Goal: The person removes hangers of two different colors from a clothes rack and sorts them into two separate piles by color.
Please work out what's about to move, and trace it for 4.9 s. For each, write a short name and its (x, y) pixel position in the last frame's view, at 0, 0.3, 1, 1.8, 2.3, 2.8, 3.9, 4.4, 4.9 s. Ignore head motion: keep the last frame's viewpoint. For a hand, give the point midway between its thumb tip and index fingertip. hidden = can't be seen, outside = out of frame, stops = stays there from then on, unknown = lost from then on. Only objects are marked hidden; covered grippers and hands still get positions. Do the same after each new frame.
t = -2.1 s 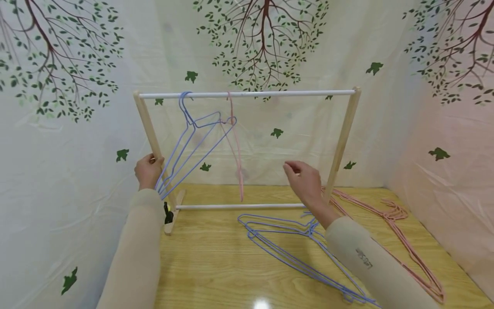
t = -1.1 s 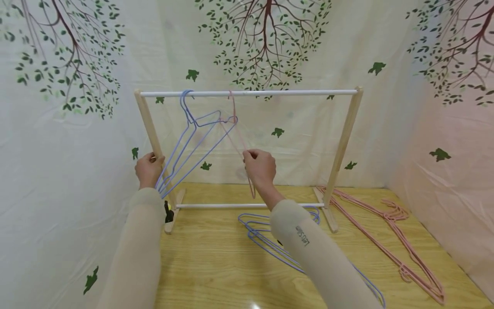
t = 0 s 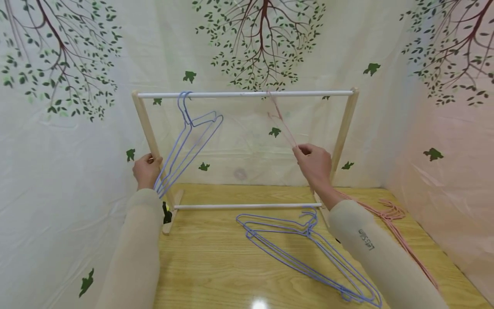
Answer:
pink wire hanger: (286, 133) (299, 131) (328, 149) (373, 174) (415, 184) (389, 202) (376, 221) (374, 222) (381, 231)
right hand: (296, 147) (307, 145) (342, 169) (391, 199) (427, 210) (408, 219) (393, 227) (389, 219) (365, 200)

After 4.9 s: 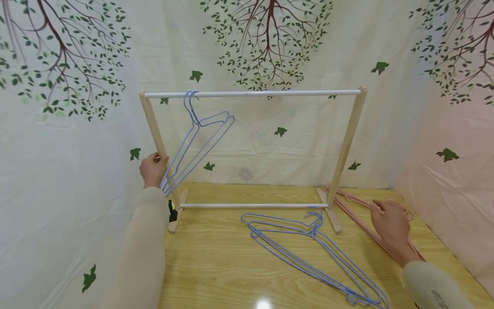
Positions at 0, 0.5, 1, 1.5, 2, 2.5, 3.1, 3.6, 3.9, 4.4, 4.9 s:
blue wire hanger: (196, 149) (196, 149) (196, 149) (196, 149) (196, 149) (196, 149) (206, 148) (217, 146) (225, 144) (241, 138) (264, 129)
right hand: (373, 202) (306, 178) (246, 168) (202, 165) (187, 166) (182, 165) (193, 165) (211, 164) (228, 159) (256, 147) (283, 145)

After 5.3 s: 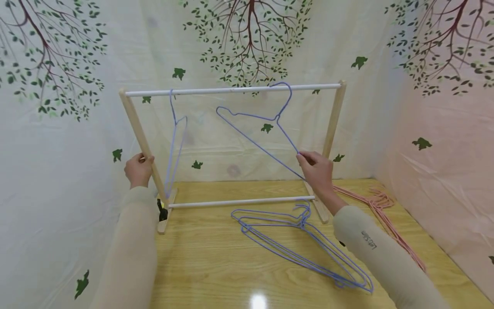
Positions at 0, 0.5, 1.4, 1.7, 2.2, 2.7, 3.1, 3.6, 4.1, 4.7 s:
blue wire hanger: (272, 139) (287, 169) (312, 231) (314, 241) (316, 247) (319, 251) stops
blue wire hanger: (175, 148) (175, 148) (175, 148) (175, 148) (175, 148) (175, 148) (175, 148) (175, 148) (175, 148) (194, 145)
right hand: (298, 154) (315, 184) (326, 230) (324, 236) (328, 237) (323, 227) (294, 206) (247, 170) (204, 155) (204, 154)

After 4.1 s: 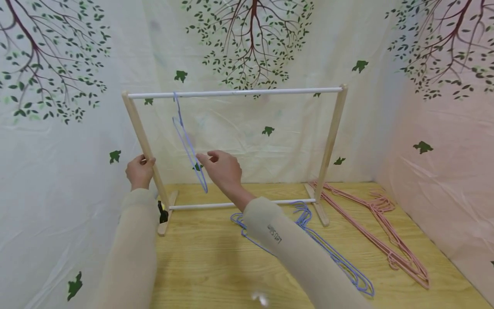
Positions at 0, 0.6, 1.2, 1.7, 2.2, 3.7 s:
blue wire hanger: (190, 148) (189, 141) (193, 129) (210, 126) (232, 144) (294, 230)
right hand: (203, 154) (203, 154) (217, 144) (239, 141) (270, 158) (324, 239)

